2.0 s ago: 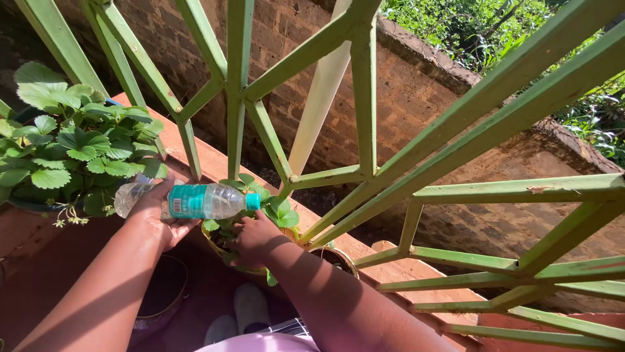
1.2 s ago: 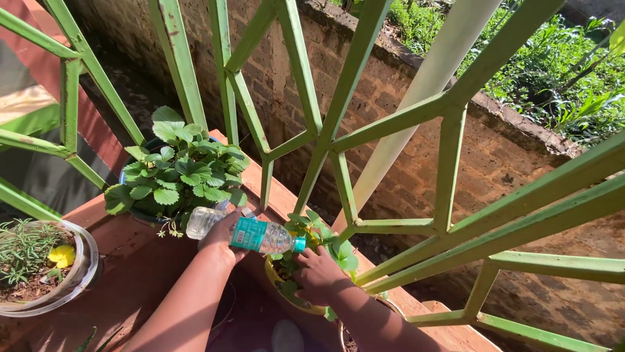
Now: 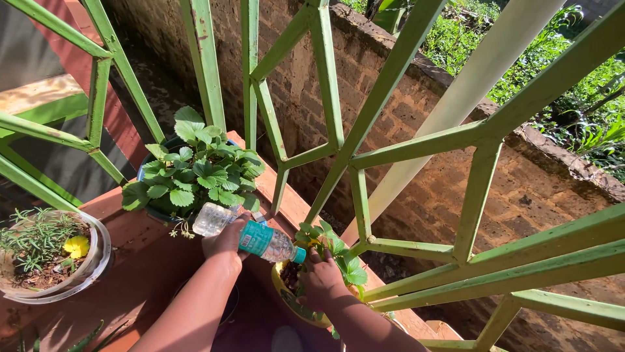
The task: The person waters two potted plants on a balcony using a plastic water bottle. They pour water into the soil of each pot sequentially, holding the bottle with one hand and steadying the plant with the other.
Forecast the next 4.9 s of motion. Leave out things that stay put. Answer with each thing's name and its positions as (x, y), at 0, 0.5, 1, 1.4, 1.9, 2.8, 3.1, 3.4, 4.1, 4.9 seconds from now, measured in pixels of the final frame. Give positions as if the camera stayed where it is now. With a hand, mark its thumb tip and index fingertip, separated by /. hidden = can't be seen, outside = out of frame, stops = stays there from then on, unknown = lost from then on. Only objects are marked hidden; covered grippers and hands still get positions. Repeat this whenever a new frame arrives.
clear plastic water bottle with teal label and cap: (249, 235) (255, 229) (257, 227) (257, 227) (255, 231) (255, 224) (260, 223) (268, 221) (256, 221) (248, 225)
left hand: (250, 217)/(236, 231) (259, 208)/(224, 232) (264, 208)/(228, 228) (264, 208)/(232, 227) (263, 213)/(220, 230) (267, 205)/(214, 213) (275, 206)/(217, 210) (287, 206)/(234, 197) (255, 204)/(244, 210) (234, 206)/(240, 214)
right hand: (294, 303)/(299, 278) (295, 304)/(300, 281) (295, 304)/(301, 279) (295, 304)/(301, 278) (295, 304)/(298, 276) (296, 304)/(299, 274) (296, 303)/(298, 275) (296, 303)/(297, 275) (295, 299)/(294, 272) (290, 253)/(312, 215)

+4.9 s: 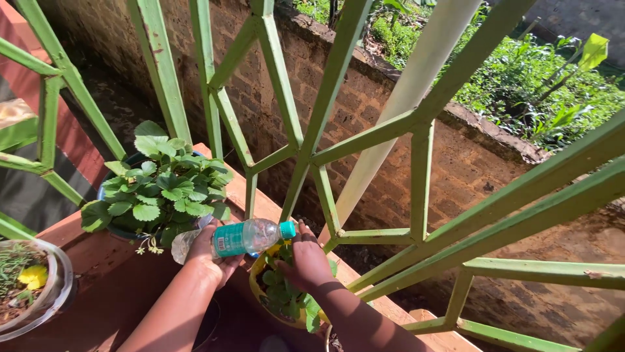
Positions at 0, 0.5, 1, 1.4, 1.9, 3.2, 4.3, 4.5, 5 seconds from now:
clear plastic water bottle with teal label and cap: (231, 240) (230, 245) (227, 249) (230, 243) (232, 239) (255, 216) (278, 207) stops
left hand: (215, 222)/(222, 230) (217, 221)/(225, 240) (211, 224)/(217, 244) (213, 218)/(219, 241) (227, 216)/(212, 239) (263, 200)/(207, 217) (301, 205)/(260, 189) (298, 209)/(259, 188) (301, 198)/(261, 186)
right hand: (275, 264)/(295, 223) (268, 268)/(296, 223) (279, 268)/(279, 245) (268, 284)/(270, 268) (269, 303)/(269, 291) (273, 308)/(269, 289) (272, 309)/(269, 281) (271, 308)/(274, 282) (270, 317)/(273, 280)

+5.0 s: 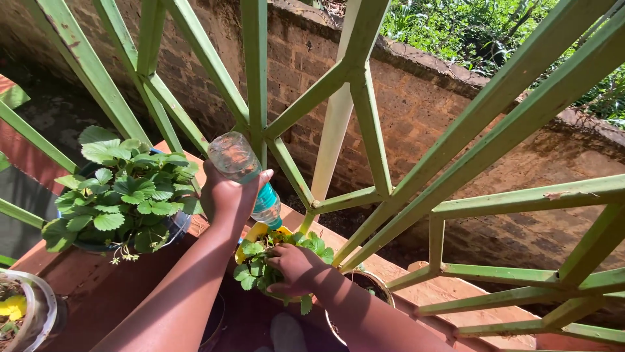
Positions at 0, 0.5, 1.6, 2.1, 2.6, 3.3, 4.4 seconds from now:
clear plastic water bottle with teal label and cap: (249, 182) (245, 179) (241, 177) (231, 179) (227, 176) (237, 199) (244, 206)
left hand: (269, 172)/(227, 169) (266, 169)/(224, 167) (260, 165)/(210, 164) (251, 165)/(200, 167) (248, 163)/(202, 168) (222, 178)/(224, 194) (230, 186)/(236, 205)
right hand: (268, 292)/(266, 259) (269, 298)/(268, 264) (271, 298)/(267, 265) (275, 297)/(270, 265) (276, 297)/(271, 265) (291, 247)/(301, 227) (296, 238)/(325, 226)

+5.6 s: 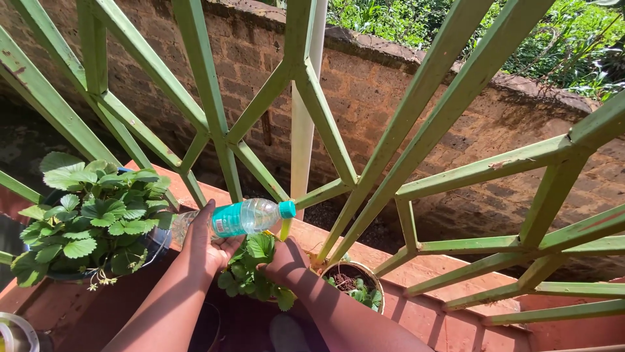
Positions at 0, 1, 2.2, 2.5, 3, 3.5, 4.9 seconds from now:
clear plastic water bottle with teal label and cap: (229, 220) (224, 217) (223, 218) (213, 216) (221, 222) (226, 212) (228, 206)
left hand: (210, 201)/(218, 220) (230, 198)/(197, 203) (220, 198)/(186, 219) (220, 192)/(181, 210) (229, 204)/(193, 202) (237, 196)/(207, 200) (240, 195)/(201, 191)
right hand: (253, 269)/(274, 251) (238, 303)/(252, 265) (240, 278)/(256, 274) (238, 278)/(252, 255) (236, 300)/(260, 277) (234, 300)/(256, 273) (236, 303)/(255, 269)

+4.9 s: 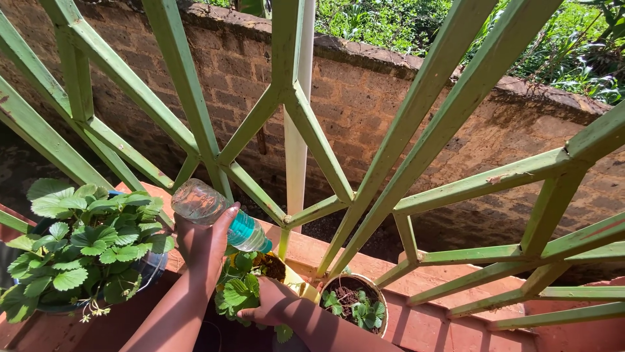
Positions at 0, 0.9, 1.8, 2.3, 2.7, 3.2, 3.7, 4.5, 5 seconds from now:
left hand: (236, 205)/(196, 203) (241, 208)/(190, 213) (243, 205)/(201, 204) (244, 205)/(196, 204) (242, 206)/(197, 200) (239, 204)/(197, 198) (246, 207)/(205, 200) (248, 206)/(206, 195) (229, 212)/(171, 228)

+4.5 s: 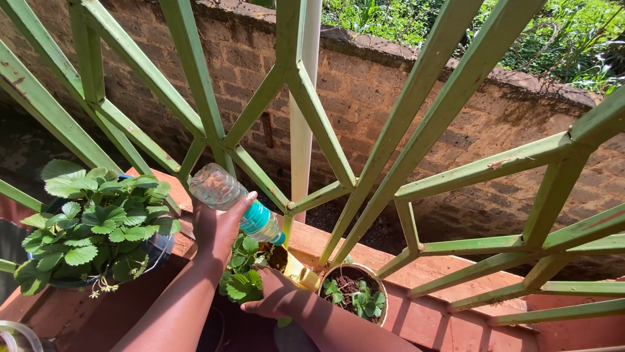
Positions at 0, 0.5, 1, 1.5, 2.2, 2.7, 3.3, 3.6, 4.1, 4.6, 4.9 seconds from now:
clear plastic water bottle with teal label and cap: (237, 205) (226, 213) (228, 213) (217, 233) (214, 244) (205, 250) (206, 238) (206, 237) (213, 232) (206, 227) (216, 228)
left hand: (252, 193)/(212, 181) (234, 198)/(177, 212) (242, 199)/(217, 224) (199, 208)/(205, 227) (191, 229)/(206, 238) (186, 235)/(194, 242) (210, 219)/(200, 254) (207, 218)/(199, 249) (217, 215)/(183, 228) (218, 217)/(193, 228) (231, 209)/(182, 218)
right hand: (241, 308)/(255, 264) (240, 309)/(256, 265) (239, 310)/(255, 267) (274, 262)/(272, 247) (266, 304)/(248, 295) (277, 307)/(271, 298) (264, 299)/(256, 273) (266, 297)/(275, 269) (267, 303)/(273, 279) (263, 299)/(268, 276) (269, 303)/(275, 283)

